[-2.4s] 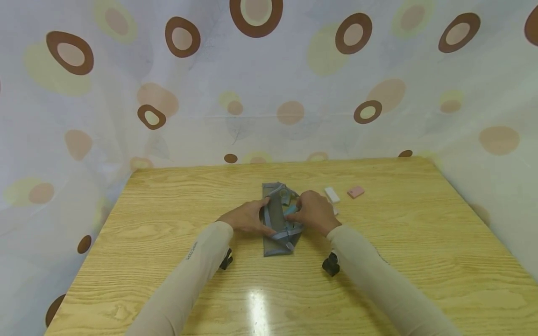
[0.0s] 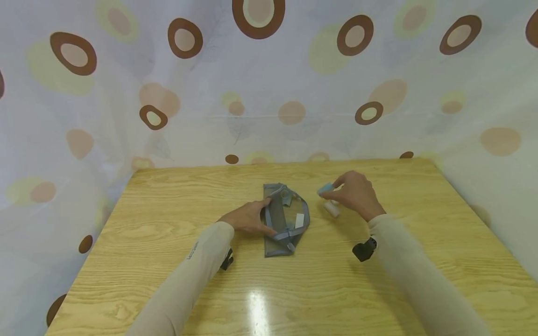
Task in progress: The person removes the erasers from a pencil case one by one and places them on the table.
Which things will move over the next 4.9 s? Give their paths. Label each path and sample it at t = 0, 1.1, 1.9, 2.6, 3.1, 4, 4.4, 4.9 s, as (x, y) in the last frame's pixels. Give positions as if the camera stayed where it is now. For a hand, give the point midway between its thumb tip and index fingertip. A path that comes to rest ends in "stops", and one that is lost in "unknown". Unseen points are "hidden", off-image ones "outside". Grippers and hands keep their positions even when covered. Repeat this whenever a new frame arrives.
blue eraser: (325, 189) (350, 200) (350, 204) (350, 204) (350, 205) hidden hidden (350, 206)
right hand: (330, 191) (352, 203) (352, 207) (352, 209) (352, 208) (329, 192) (315, 194) (299, 201)

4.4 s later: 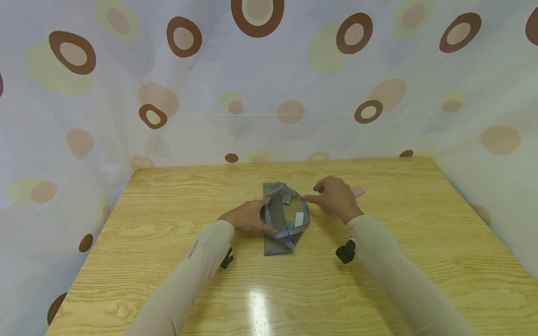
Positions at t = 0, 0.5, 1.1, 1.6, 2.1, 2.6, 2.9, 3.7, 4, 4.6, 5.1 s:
gray-green eraser: (287, 198) (287, 198) (287, 199) (288, 198) (290, 199) (292, 199) (292, 200) (298, 198) (311, 192) (344, 188) (359, 192)
right hand: (314, 193) (299, 200) (293, 201) (294, 201) (297, 207) (301, 207) (302, 205) (309, 199) (321, 194) (352, 191) (366, 195)

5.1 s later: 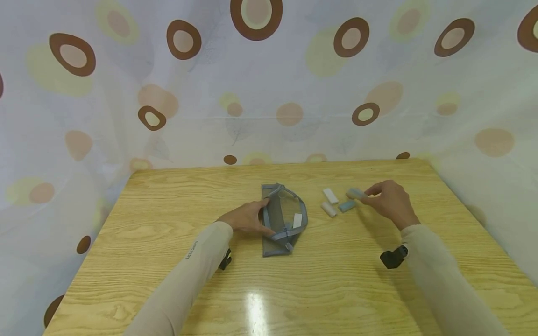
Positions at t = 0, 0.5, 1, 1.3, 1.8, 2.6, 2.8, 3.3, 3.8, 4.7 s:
gray-green eraser: (356, 193) (363, 198) (366, 204) stops
right hand: (364, 196) (371, 201) (372, 207) (373, 209) (372, 211) (372, 208) (369, 197) (340, 188) (315, 199) (302, 218)

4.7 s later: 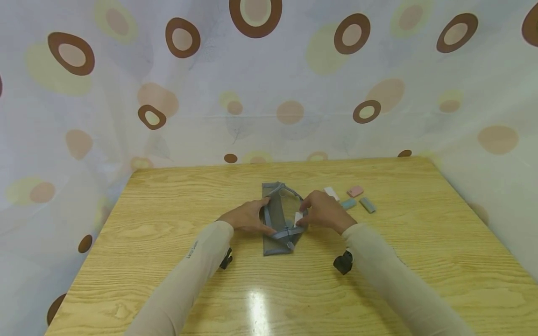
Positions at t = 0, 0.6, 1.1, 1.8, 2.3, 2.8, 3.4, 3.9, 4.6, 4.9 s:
white eraser: (298, 218) (298, 220) (299, 220) (297, 220) (298, 218) (298, 218) (298, 217) (302, 209) (326, 204) (335, 209)
right hand: (303, 217) (303, 218) (305, 218) (305, 218) (305, 216) (306, 217) (305, 216) (310, 210) (333, 204) (340, 210)

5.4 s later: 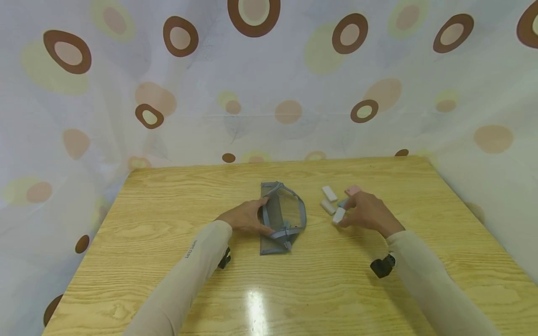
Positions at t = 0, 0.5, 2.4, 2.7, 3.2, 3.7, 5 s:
right hand: (343, 217) (344, 222) (326, 204) (309, 208) (295, 217) (297, 220) (301, 225)

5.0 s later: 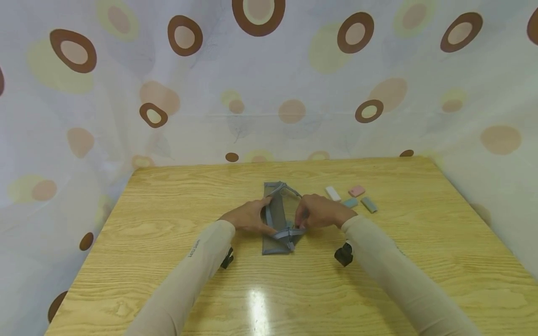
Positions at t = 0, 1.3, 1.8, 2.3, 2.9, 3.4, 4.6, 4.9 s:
right hand: (305, 225) (308, 218) (310, 216) (308, 217) (305, 211) (304, 218) (303, 217) (306, 211)

